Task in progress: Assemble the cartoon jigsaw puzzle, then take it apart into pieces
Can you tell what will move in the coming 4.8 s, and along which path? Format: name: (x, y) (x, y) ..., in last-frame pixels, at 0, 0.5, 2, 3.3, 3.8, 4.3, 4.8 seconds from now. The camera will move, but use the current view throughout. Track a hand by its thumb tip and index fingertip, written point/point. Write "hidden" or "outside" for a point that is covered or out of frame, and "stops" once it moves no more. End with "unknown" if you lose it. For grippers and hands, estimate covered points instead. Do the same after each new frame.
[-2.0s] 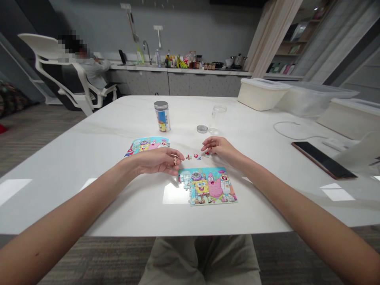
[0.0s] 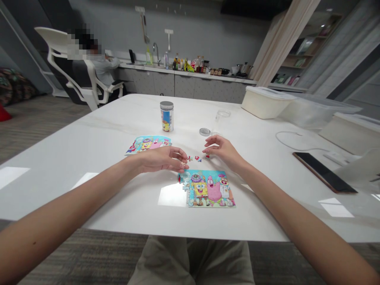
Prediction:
left hand: (186, 168)/(187, 161) (187, 167)/(185, 161) (189, 164)/(186, 161) (185, 169)/(180, 164) (186, 168)/(188, 166) (188, 164)/(183, 161) (185, 160)/(183, 157)
right hand: (205, 151)/(207, 142) (208, 154)/(206, 145) (204, 155)/(206, 147) (212, 157)/(204, 147) (206, 155)/(204, 146) (203, 155)/(204, 146) (199, 161)/(199, 151)

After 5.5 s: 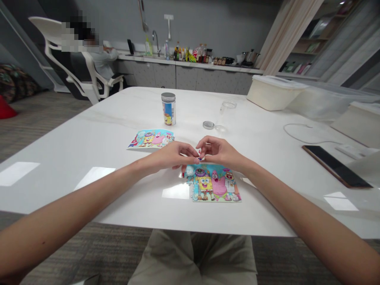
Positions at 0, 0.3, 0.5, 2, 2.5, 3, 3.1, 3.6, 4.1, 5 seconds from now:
dark blue patterned puzzle piece: (200, 158) (196, 157) (196, 156) (192, 155) (192, 156) (193, 154) (194, 156) (192, 154) (184, 152) (184, 153)
left hand: (201, 163)/(199, 162) (200, 163)/(195, 159) (198, 159)/(195, 156) (197, 154)/(190, 154) (196, 153)/(191, 154) (195, 156)/(192, 154) (196, 157)/(193, 156) (191, 155)/(192, 154) (181, 150)/(185, 150) (181, 150)/(183, 151)
right hand: (200, 161)/(198, 151) (203, 158)/(201, 152) (211, 147)/(209, 142) (211, 155)/(213, 153) (211, 155)/(213, 153) (211, 155)/(213, 153) (211, 155)/(212, 153) (211, 154)/(212, 153) (212, 153)/(210, 153) (207, 156)/(203, 158)

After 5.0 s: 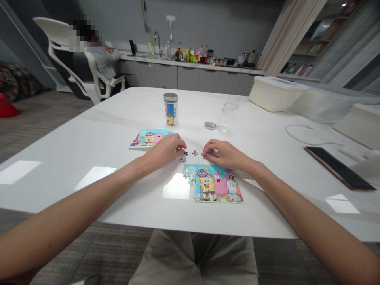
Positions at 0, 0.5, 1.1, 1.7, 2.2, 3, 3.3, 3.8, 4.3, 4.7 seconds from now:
red, white and blue puzzle piece: (203, 154) (204, 155) (205, 155) (203, 156) (205, 152) (182, 182) (183, 181) (184, 181) (184, 180) (182, 184)
left hand: (182, 150)/(185, 151) (182, 151)/(185, 152) (185, 150)/(186, 152) (182, 150)/(182, 153) (185, 153)/(185, 156) (183, 181)/(177, 181) (184, 180)/(176, 180) (179, 185)/(184, 183) (180, 182)/(182, 183) (179, 186)/(180, 185)
right hand: (208, 157)/(205, 159) (210, 156)/(203, 154) (205, 156)/(205, 157) (204, 156)/(204, 156) (206, 152)/(207, 152) (199, 172)/(197, 173) (199, 174)/(197, 175) stops

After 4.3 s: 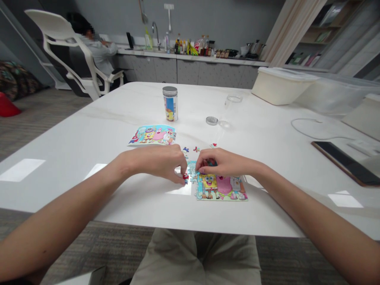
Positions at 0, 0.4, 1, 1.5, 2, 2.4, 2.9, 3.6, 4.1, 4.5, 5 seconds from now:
red, white and blue puzzle piece: (185, 178) (184, 182) (180, 188) (186, 181) hidden hidden hidden hidden hidden hidden hidden
left hand: (181, 180)/(184, 181) (180, 183)/(182, 183) (174, 189)/(180, 185) (183, 181)/(183, 183) (191, 162)/(183, 160) (178, 149)/(179, 149) (181, 150)/(180, 153) (182, 159)/(184, 158) (182, 156)/(184, 158) (186, 153)/(188, 151) (185, 155)/(186, 152)
right hand: (200, 173)/(198, 173) (200, 173)/(198, 173) (201, 171)/(199, 173) (196, 181)/(195, 183) (201, 149)/(203, 161) (219, 140)/(219, 143) (220, 141)/(221, 143) (219, 141)/(217, 143) (212, 145)/(208, 146) (201, 155)/(196, 156) (202, 155)/(198, 155)

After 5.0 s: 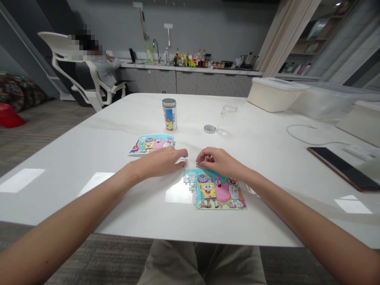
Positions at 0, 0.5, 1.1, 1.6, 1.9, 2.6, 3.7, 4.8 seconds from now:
pink cross-shaped puzzle piece: (198, 164) (185, 187) (186, 188) (187, 188) hidden hidden hidden hidden
left hand: (184, 163)/(185, 160) (178, 188)/(181, 191) (182, 191)/(187, 193) (181, 189)/(184, 192) (182, 189)/(184, 196) (181, 156)/(181, 154) (186, 150)/(178, 153) (185, 150)/(178, 152)
right hand: (201, 163)/(197, 163) (188, 184)/(184, 186) (198, 187)/(196, 189) (198, 187)/(195, 188) (198, 187)/(196, 188) (218, 146)/(213, 146) (215, 152)/(211, 154) (209, 155)/(211, 154)

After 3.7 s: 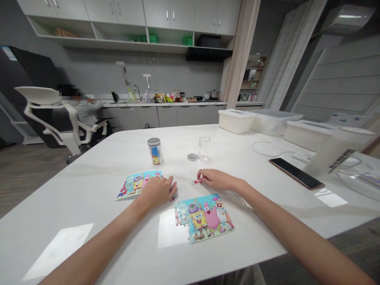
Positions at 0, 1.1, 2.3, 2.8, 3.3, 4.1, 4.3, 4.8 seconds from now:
left hand: (174, 182)/(168, 187) (174, 183)/(168, 186) (177, 187)/(168, 190) (177, 187)/(168, 190) (166, 182)/(162, 186) (167, 188)/(166, 194) (169, 189)/(167, 189) (170, 190)/(169, 189)
right hand: (201, 179)/(198, 181) (196, 182)/(198, 181) (197, 182)/(193, 184) (197, 185)/(192, 188) (199, 183)/(196, 187) (201, 179)/(196, 182) stops

